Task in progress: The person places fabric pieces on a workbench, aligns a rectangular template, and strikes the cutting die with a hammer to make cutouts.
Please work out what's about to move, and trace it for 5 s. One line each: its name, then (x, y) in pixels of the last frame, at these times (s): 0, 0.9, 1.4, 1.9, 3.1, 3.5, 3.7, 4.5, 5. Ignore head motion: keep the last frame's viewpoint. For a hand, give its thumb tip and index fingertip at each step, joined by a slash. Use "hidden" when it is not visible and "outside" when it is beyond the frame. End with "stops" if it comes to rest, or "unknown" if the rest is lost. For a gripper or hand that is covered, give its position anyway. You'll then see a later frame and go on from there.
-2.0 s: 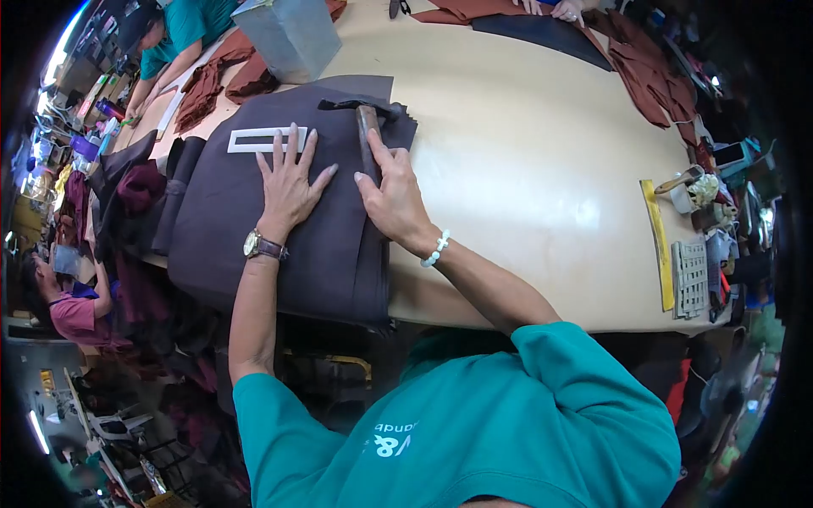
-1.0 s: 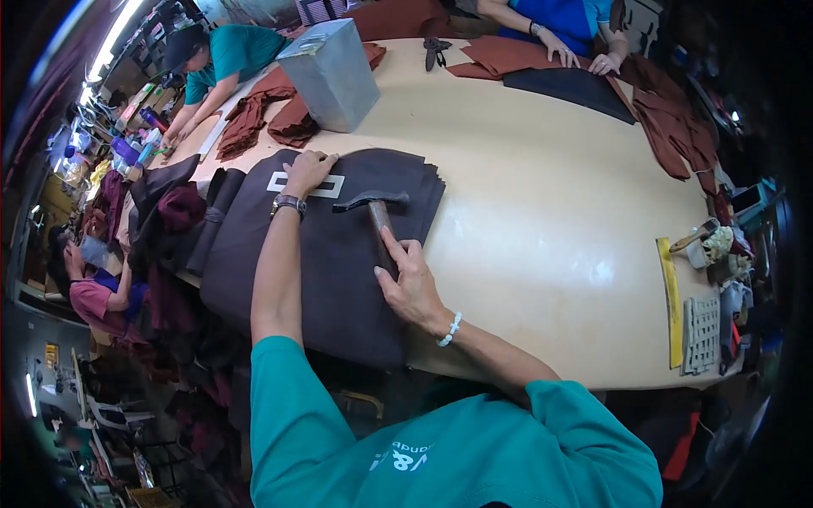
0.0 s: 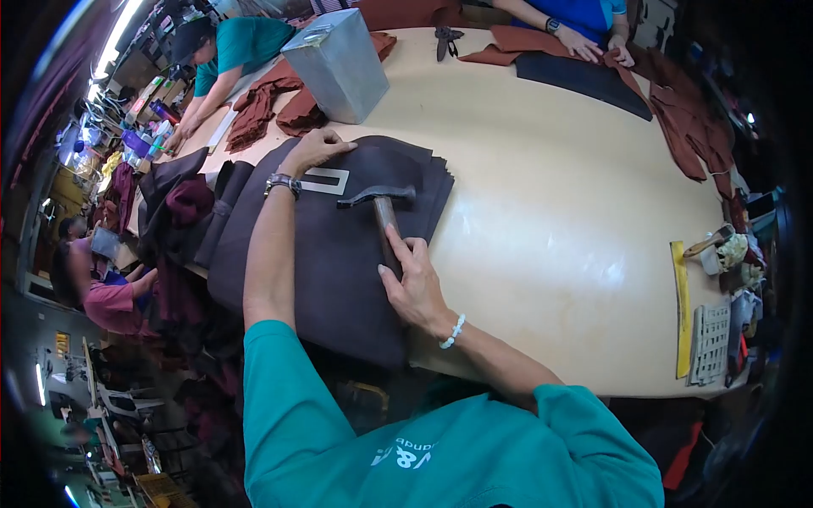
claw hammer: (387, 225) (384, 246) stops
dark fabric sheet: hidden hidden (691, 463) (659, 460) (683, 455) (676, 288) (612, 299) (576, 350) (563, 349)
left hand: (353, 146)/(337, 151) (353, 113)/(348, 107) (495, 302)/(509, 274) (575, 346)/(579, 325) (604, 380)/(628, 341) (617, 366)/(617, 316) (543, 352)/(545, 326) (574, 388)/(602, 339) (510, 272)/(531, 247)
right hand: (384, 269)/(391, 227) (361, 291)/(368, 241) (663, 367)/(687, 342) (682, 401)/(680, 405) (688, 485)/(695, 475) (619, 276)/(612, 276) (559, 301)/(544, 279) (604, 331)/(623, 293) (615, 327)/(634, 291)

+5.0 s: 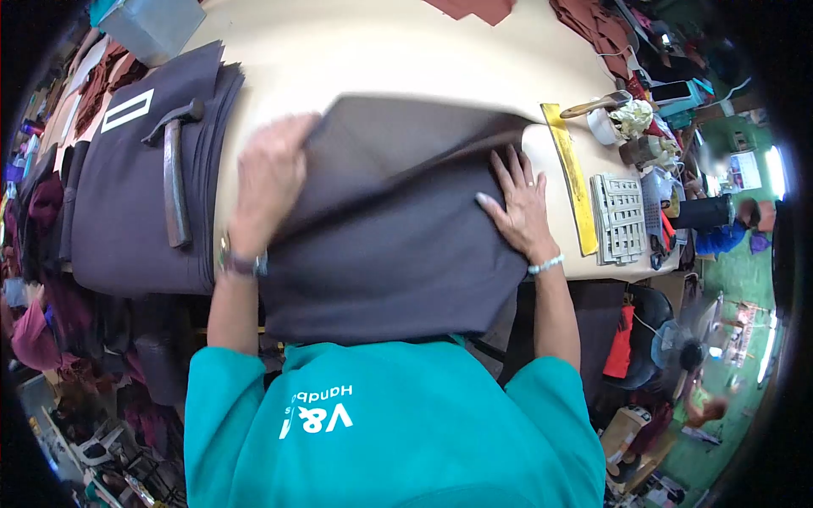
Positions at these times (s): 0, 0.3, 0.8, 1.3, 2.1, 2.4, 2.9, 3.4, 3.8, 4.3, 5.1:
dark fabric sheet: (394, 229) (400, 207) (398, 212) (398, 212) (389, 223) (388, 227) (385, 217) stops
yellow strip template: (573, 177) (573, 177) (573, 177) (573, 177) (573, 177) (573, 177) (573, 177) (569, 179) (524, 133) (437, 190) (391, 110)
left hand: (295, 148)/(314, 113) (381, 183)/(365, 120) (388, 218)/(370, 168) stops
right hand: (475, 198)/(494, 154) (475, 186)/(491, 143) (478, 187)/(496, 145) (478, 182)/(497, 144) (478, 183)/(500, 151) (496, 168)/(516, 160) (563, 165)/(580, 153) (558, 170)/(590, 155) (507, 149)/(534, 117) (453, 228)/(441, 164) (389, 213)/(392, 168)

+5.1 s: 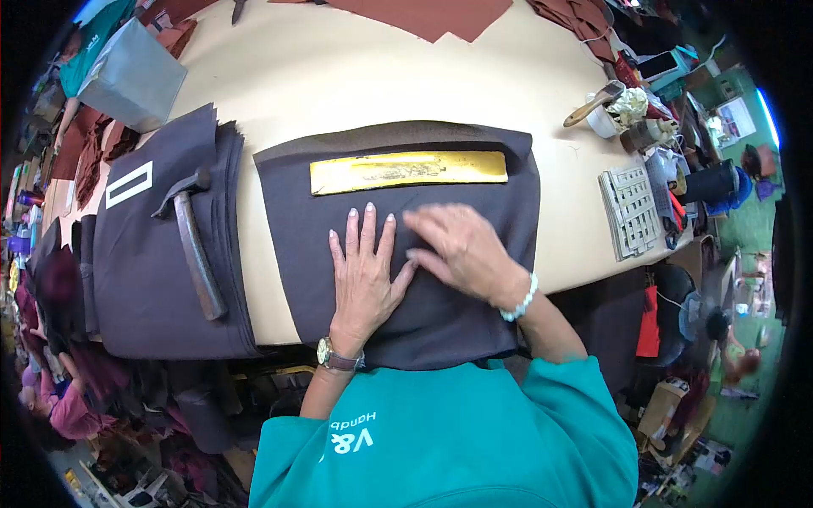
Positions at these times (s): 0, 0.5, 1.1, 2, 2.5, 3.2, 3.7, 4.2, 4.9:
dark fabric sheet: (401, 245) (401, 245) (420, 275) (413, 249) (421, 248) stops
yellow strip template: (409, 170) (409, 170) (409, 170) (409, 170) (436, 211) (426, 189) (419, 163) (418, 162) (406, 166)
right hand: (417, 258)/(413, 216) (534, 263)/(556, 234) (515, 292)/(532, 260) (514, 156)/(538, 139) (527, 235)/(546, 211) (514, 203)/(529, 180) (499, 193)/(508, 170) (491, 193)/(503, 172) (492, 194)/(503, 171)

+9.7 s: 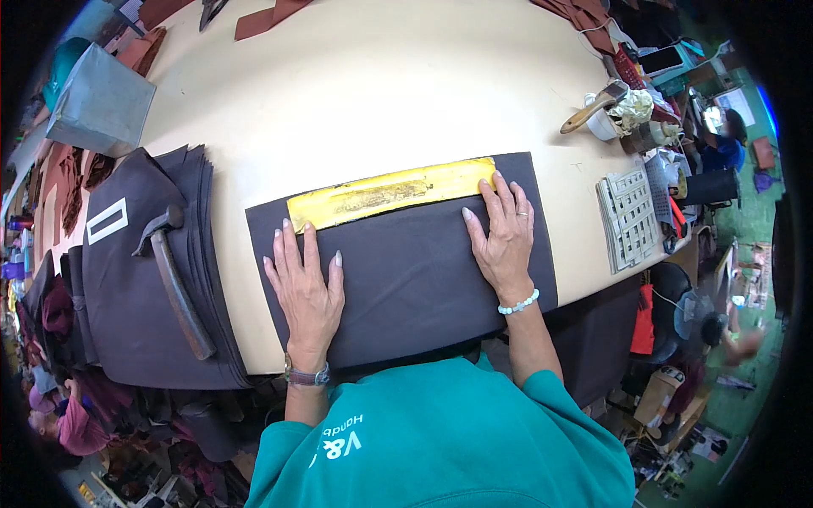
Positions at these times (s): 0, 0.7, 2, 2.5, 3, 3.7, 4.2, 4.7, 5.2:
right hand: (467, 214)/(484, 184) (466, 215)/(484, 184) (467, 211)/(487, 184) (467, 213)/(485, 182) (467, 216)/(484, 184) (471, 213)/(482, 179) (463, 210)/(483, 182) (609, 199)/(606, 195) (627, 215)/(638, 224)

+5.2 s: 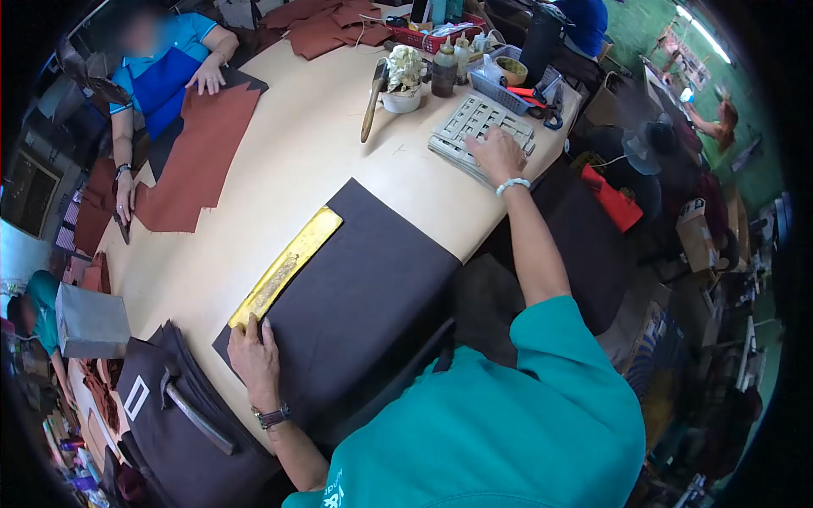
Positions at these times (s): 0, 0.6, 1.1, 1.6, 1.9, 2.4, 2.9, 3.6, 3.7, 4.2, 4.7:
white rectangular slotted frame: hidden (485, 117) (479, 90) (314, 276) (298, 298) (297, 295) (294, 295) (289, 294) (286, 295) stops
left hand: (265, 323)/(250, 316) (266, 327)/(249, 316) (261, 325)/(248, 317) (238, 321)/(232, 308) (255, 329)/(229, 306) (260, 331)/(228, 302) (261, 332)/(229, 302) (261, 332)/(229, 301) (260, 331)/(229, 304) (280, 347)/(266, 328) (278, 346)/(268, 326)
right hand: (469, 141)/(490, 136) (474, 129)/(480, 131) (493, 128)/(488, 110) (326, 239)/(325, 218) (321, 257)/(321, 236) (320, 255)/(322, 232) (325, 253)/(325, 232) (325, 254)/(324, 241) (320, 255)/(316, 247) (286, 315)/(268, 303) (331, 266)/(308, 245)

